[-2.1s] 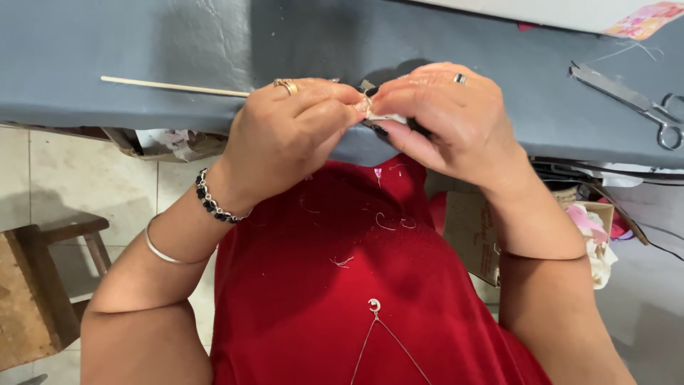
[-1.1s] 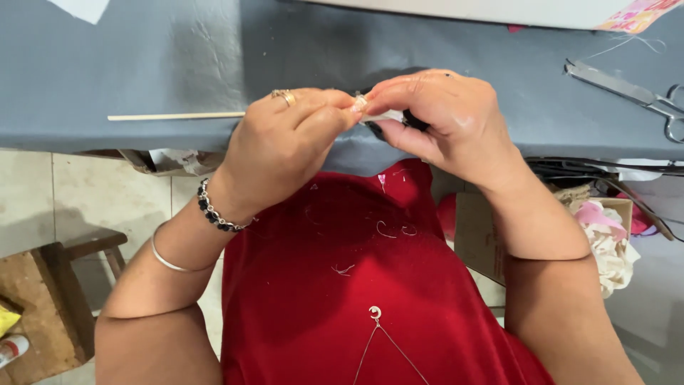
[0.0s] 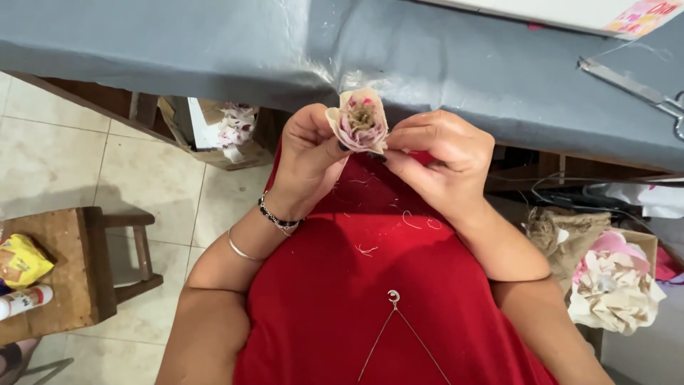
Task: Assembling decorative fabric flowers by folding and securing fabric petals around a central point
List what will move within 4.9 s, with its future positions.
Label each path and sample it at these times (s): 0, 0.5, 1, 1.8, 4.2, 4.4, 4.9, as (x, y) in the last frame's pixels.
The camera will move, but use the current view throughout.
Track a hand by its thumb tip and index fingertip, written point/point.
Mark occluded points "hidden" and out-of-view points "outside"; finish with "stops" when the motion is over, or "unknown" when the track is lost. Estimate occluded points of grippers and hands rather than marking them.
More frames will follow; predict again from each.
cream and pink fabric flower on wooden skewer: (359, 122) (341, 134) (346, 137) (375, 133) (273, 149) (267, 151) (249, 161)
left hand: (351, 141)/(337, 135) (347, 156)/(345, 136) (349, 160)/(337, 116) (368, 161)/(346, 151) (260, 159)/(246, 140) (256, 161)/(241, 139) (241, 173)/(224, 152)
right hand: (375, 148)/(387, 140) (373, 162)/(378, 157) (390, 152)/(398, 151) (388, 154)/(408, 147) outside outside outside

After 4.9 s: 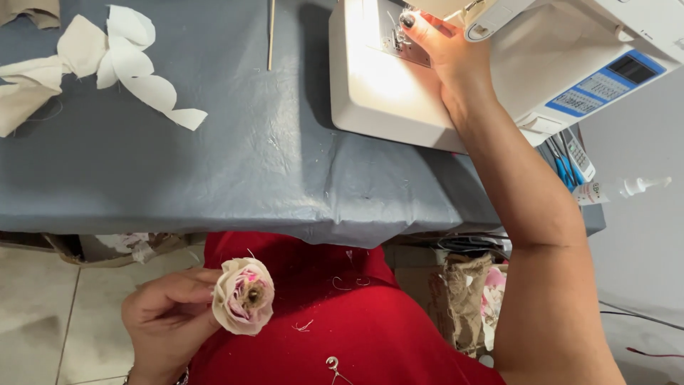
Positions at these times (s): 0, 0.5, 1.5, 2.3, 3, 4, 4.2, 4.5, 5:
cream and pink fabric flower on wooden skewer: (244, 295) (247, 299) (434, 229) (448, 236) (451, 249) (457, 225) (460, 221) (455, 240) (453, 233)
white sewing thread: (451, 15) (438, 35) (423, 181) (431, 207) (431, 207) (448, 204) (450, 204) (454, 205) (436, 217)
left hand: (234, 310)/(214, 292) (238, 312)/(219, 295) (411, 247)/(407, 234) (421, 245)/(430, 238) (424, 250)/(430, 249) (426, 229)/(434, 230) (428, 228)/(436, 232) (435, 227)/(421, 239) (423, 236)/(428, 240)
right hand: (409, 20)/(427, 17) (449, 57)/(449, 53) (441, 228)/(440, 235) (443, 285)/(428, 277) (482, 194)/(457, 206) (464, 267)/(461, 266) (482, 234)/(476, 238) (485, 219)/(459, 226) (438, 184)/(420, 200)

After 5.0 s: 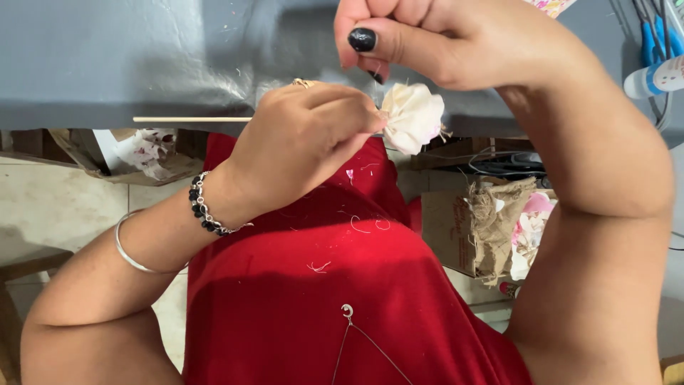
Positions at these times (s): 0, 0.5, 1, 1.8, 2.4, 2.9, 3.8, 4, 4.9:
cream and pink fabric flower on wooden skewer: (409, 118) (417, 88) (412, 82) (405, 124) (426, 86) (411, 99) (393, 96) (392, 101) (380, 130)
white sewing thread: (374, 91) (378, 36) (369, 53) (371, 62) (385, 44) (352, 47) stops
left hand: (369, 124)/(371, 128) (372, 106)/(366, 105) (371, 99)/(374, 101) (372, 130)/(368, 130) (380, 106)/(380, 100) (365, 117)/(369, 108) (361, 115)/(367, 105) (356, 118)/(360, 113) (349, 128)/(357, 124)
right hand: (362, 31)/(349, 66) (415, 94)/(413, 85) (419, 130)/(400, 131) (396, 72)/(378, 70) (398, 116)/(411, 116) (393, 162)/(417, 91) (385, 115)/(427, 71) (380, 132)/(424, 88) (382, 143)/(377, 120)

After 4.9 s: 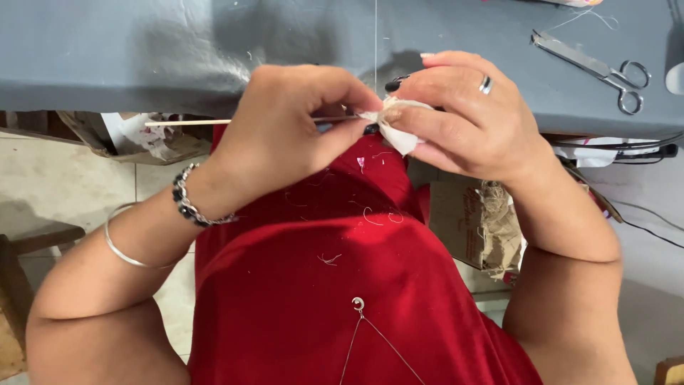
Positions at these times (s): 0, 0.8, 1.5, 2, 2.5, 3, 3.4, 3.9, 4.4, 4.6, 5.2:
cream and pink fabric flower on wooden skewer: (398, 124) (392, 127) (368, 167) (360, 171) (363, 190) (361, 186) (370, 189) stops
left hand: (363, 120)/(373, 117) (360, 139)/(362, 128) (337, 170)/(344, 181) (339, 166)/(329, 169) (331, 186)/(319, 200) (334, 182)/(323, 195) (329, 184)/(328, 200) (351, 179)/(331, 185) (321, 190)/(327, 201) (351, 185)/(328, 201) (349, 186)/(333, 191)
right hand: (399, 138)/(394, 113) (399, 136)/(387, 107) (378, 219)/(384, 165) (367, 182)/(366, 160) (364, 199)/(358, 179) (367, 190)/(358, 178) (379, 215)/(371, 165) (374, 194)/(367, 171) (372, 198)/(368, 184) (373, 194)/(367, 187) (369, 216)/(369, 181)

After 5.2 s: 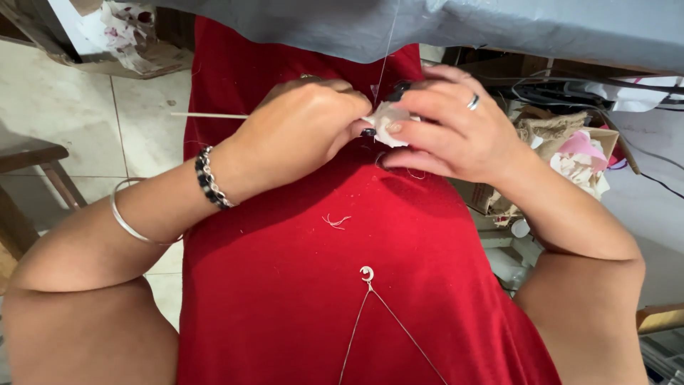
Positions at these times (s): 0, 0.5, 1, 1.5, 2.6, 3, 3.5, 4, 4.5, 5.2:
cream and pink fabric flower on wooden skewer: (390, 124) (401, 113) (398, 114) (412, 105) (415, 113) (406, 118) (423, 105) (409, 125) (393, 110) (377, 101)
left hand: (365, 124)/(344, 130) (358, 107)/(343, 128) (359, 114)/(335, 126) (362, 84)/(354, 108) (361, 99)/(347, 127) (349, 105)/(352, 117) (376, 91)/(359, 113) (368, 126)/(351, 136) (363, 119)/(332, 131) (330, 110)/(331, 137)
right hand: (386, 163)/(391, 120) (393, 127)/(401, 97) (393, 167)/(404, 99) (402, 118)/(413, 90) (406, 127)/(406, 97) (396, 162)/(412, 107) (409, 117)/(414, 92) (394, 175)/(416, 96) (386, 130)/(388, 94) (422, 54)/(361, 69)

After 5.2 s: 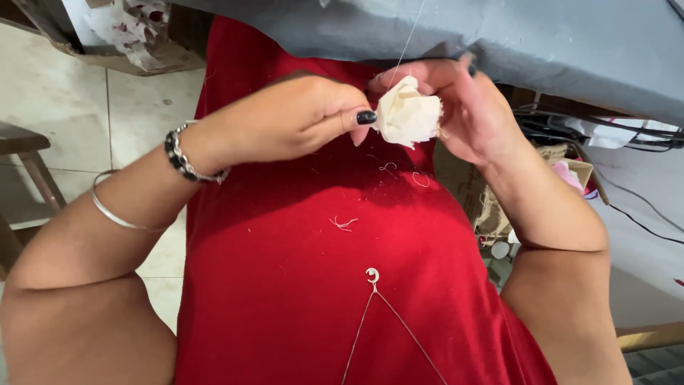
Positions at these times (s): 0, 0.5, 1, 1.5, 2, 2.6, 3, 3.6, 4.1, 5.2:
cream and pink fabric flower on wooden skewer: (406, 112) (405, 116) (411, 103) (384, 141) (387, 120) (377, 127) (388, 105) (396, 120) (395, 113) (389, 113)
left hand: (362, 117)/(358, 143) (370, 105)/(344, 124) (359, 79)/(361, 101) (353, 136)/(338, 140) (345, 114)/(331, 128) (342, 121)/(335, 134) (343, 86)/(343, 103) (354, 118)/(336, 127) (347, 90)/(343, 107) (358, 107)/(336, 126)
right hand: (457, 73)/(388, 82) (411, 134)/(409, 101) (415, 111)/(413, 95) (387, 179)/(401, 110) (385, 134)/(400, 104) (370, 168)/(383, 110) (386, 123)/(397, 99) (392, 165)/(413, 95) (385, 121)/(395, 91) (379, 129)/(390, 98)

